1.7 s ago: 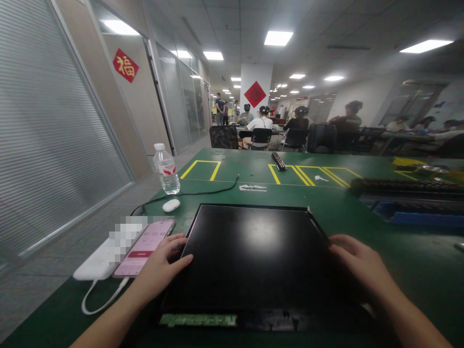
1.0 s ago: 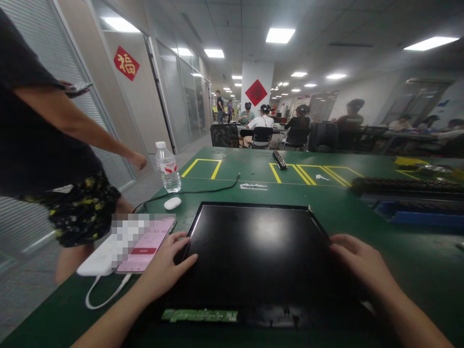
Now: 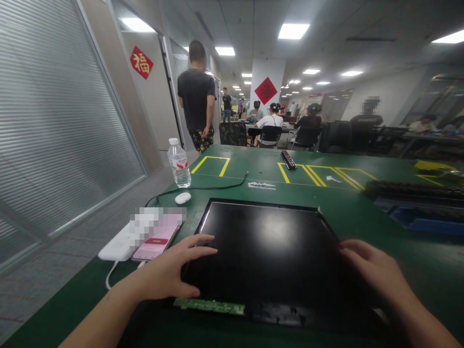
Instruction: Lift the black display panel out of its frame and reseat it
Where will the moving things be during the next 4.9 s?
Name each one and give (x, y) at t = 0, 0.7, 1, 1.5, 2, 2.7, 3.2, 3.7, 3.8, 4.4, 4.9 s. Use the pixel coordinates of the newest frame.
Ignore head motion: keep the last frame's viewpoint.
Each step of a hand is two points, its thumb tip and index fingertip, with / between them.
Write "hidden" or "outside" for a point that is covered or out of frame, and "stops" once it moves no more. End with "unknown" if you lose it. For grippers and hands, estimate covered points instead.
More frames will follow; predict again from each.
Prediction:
left hand: (192, 293)/(218, 253) (194, 291)/(220, 258) (202, 259)/(207, 239) (192, 249)/(203, 239) (189, 251)/(205, 240) (192, 243)/(200, 231) (194, 244)/(204, 228) (200, 238)/(201, 221) (201, 238)/(200, 222) (195, 232)/(195, 226) (204, 237)/(199, 223)

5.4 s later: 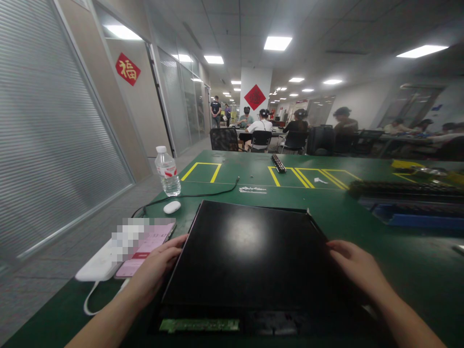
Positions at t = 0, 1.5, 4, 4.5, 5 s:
black display panel: (256, 246) (255, 243) hidden hidden (353, 225)
left hand: (190, 253)/(197, 235) (193, 249)/(193, 225) (195, 266)/(206, 253) (195, 269)/(207, 255) (183, 269)/(206, 256)

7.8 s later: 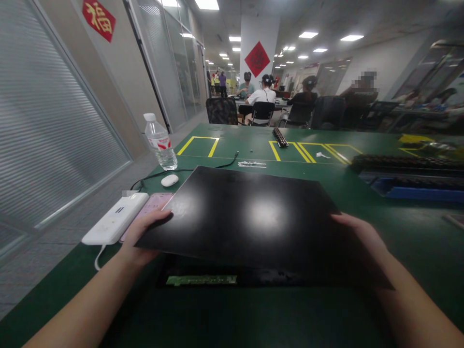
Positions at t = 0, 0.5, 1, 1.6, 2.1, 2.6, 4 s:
black display panel: (260, 216) (239, 207) (244, 209) (248, 211) (249, 212) (250, 213) (250, 219)
left hand: (177, 211)/(183, 198) (173, 206)/(179, 188) (182, 209)/(185, 191) (186, 210)/(188, 192) (194, 218)/(195, 195) (197, 220)/(199, 198) (200, 225)/(194, 202)
right hand: (329, 218)/(322, 213) (333, 211)/(324, 203) (336, 208)/(329, 204) (338, 210)/(333, 207) (337, 210)/(334, 210) (333, 212)/(330, 213) (328, 217)/(327, 218)

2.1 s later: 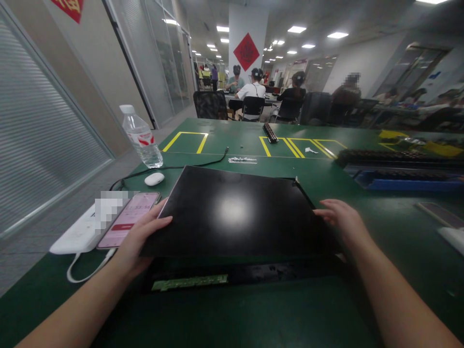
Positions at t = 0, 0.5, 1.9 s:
left hand: (181, 218)/(182, 194) (184, 220)/(186, 197) (187, 225)/(182, 201)
right hand: (325, 203)/(321, 203) (321, 205)/(318, 206) (316, 210)/(316, 211)

